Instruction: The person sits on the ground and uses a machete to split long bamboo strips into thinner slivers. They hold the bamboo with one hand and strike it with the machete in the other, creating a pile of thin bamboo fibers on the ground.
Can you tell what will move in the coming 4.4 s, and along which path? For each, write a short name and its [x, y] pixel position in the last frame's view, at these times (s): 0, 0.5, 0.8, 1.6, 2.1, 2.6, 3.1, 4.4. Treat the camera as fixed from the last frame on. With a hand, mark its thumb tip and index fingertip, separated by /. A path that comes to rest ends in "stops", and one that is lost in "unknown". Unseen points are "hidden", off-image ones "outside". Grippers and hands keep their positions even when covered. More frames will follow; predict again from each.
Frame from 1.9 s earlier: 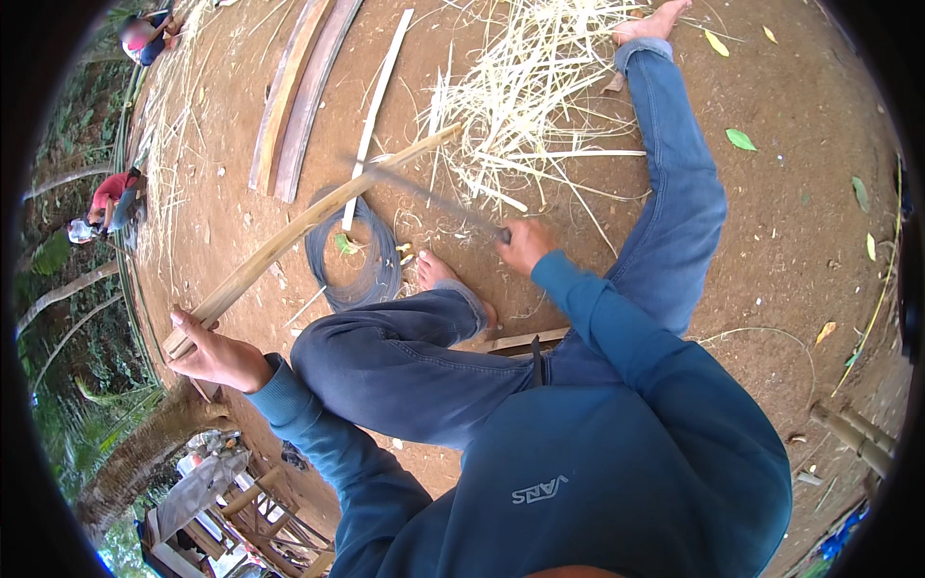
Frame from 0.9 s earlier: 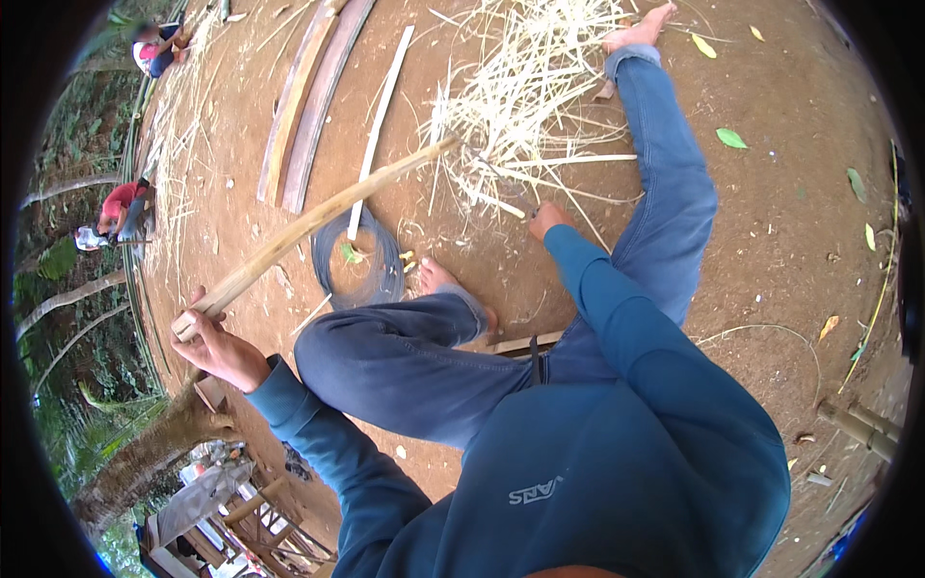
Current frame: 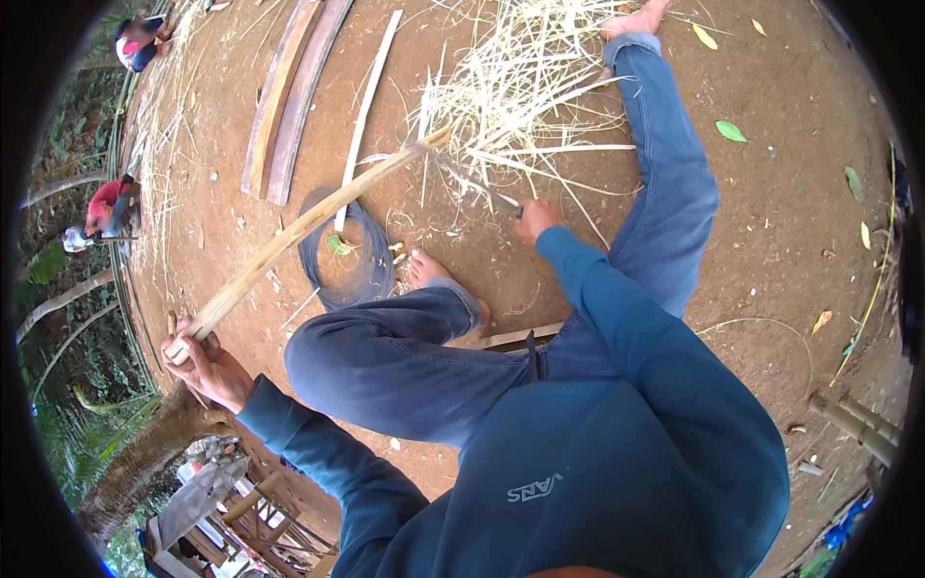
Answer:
machete with wooden handle: [474, 184] [499, 186] [408, 219] [494, 162] [433, 198] [483, 179] [473, 179] [472, 195]
left hand: [187, 345]/[171, 337] [184, 344]/[167, 329] [181, 340]/[162, 327] [178, 338]/[157, 322] [167, 326]/[164, 320] [170, 333]/[158, 319] [166, 340]/[153, 325] [166, 316]/[169, 332]
right hand: [520, 222]/[526, 215] [532, 210]/[535, 207] [482, 246]/[482, 236] [528, 202]/[533, 198] [492, 234]/[497, 230] [519, 219]/[522, 215] [516, 218]/[521, 216] [507, 226]/[508, 220]

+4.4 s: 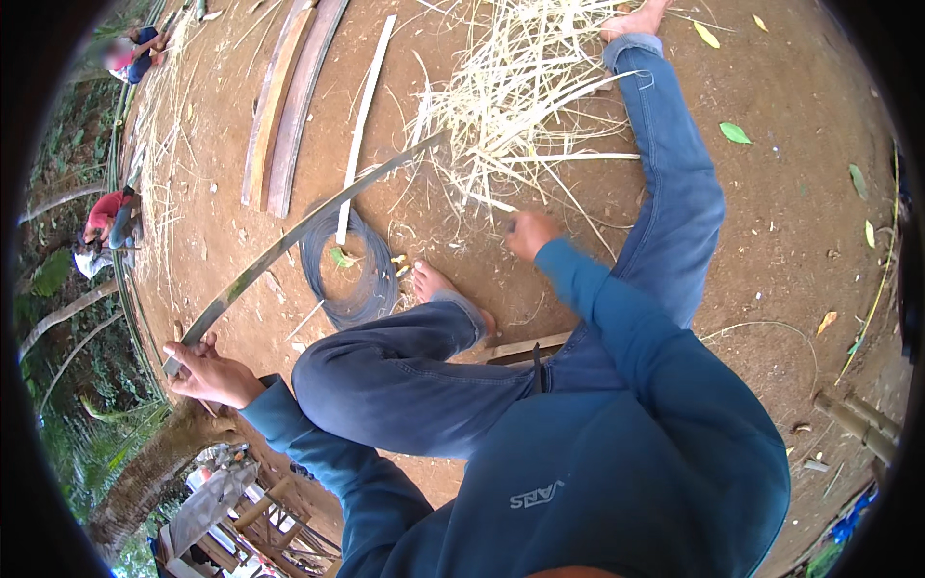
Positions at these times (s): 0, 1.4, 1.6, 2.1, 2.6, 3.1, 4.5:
long split bamboo strip: [295, 234] [214, 215] [347, 109] [438, 170] [244, 156] [226, 180] [280, 267]
machete with wooden handle: [474, 207] [520, 181] [520, 181] [520, 181] [507, 159] [510, 169] [441, 202]
right hand: [510, 237]/[512, 230] [444, 258]/[446, 206] [456, 237]/[462, 233] [458, 205]/[462, 210] [533, 191]/[546, 174] [536, 219]/[548, 208] [518, 250]/[524, 240]

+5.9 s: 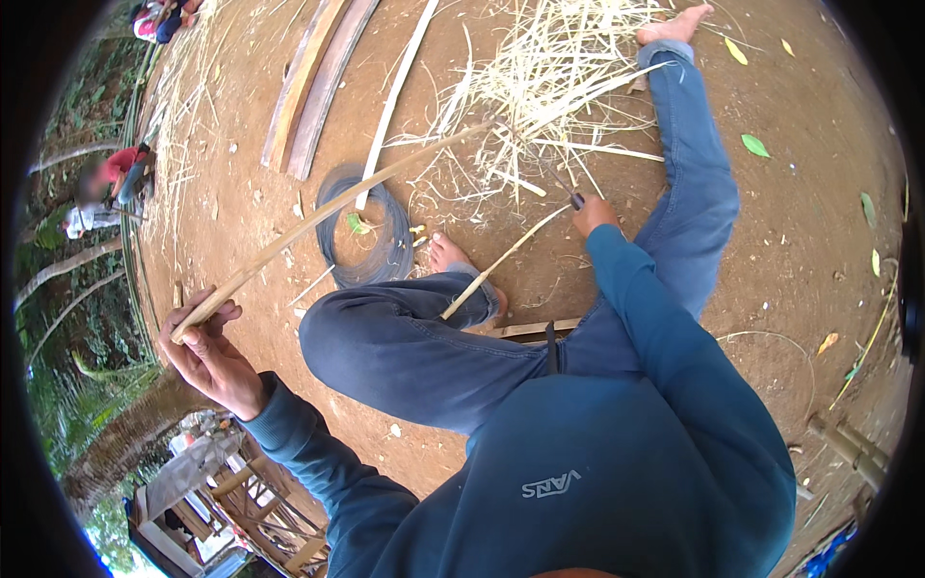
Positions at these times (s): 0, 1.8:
machete with wooden handle: [559, 171] [537, 167]
left hand: [183, 336]/[185, 304] [164, 328]/[173, 311]

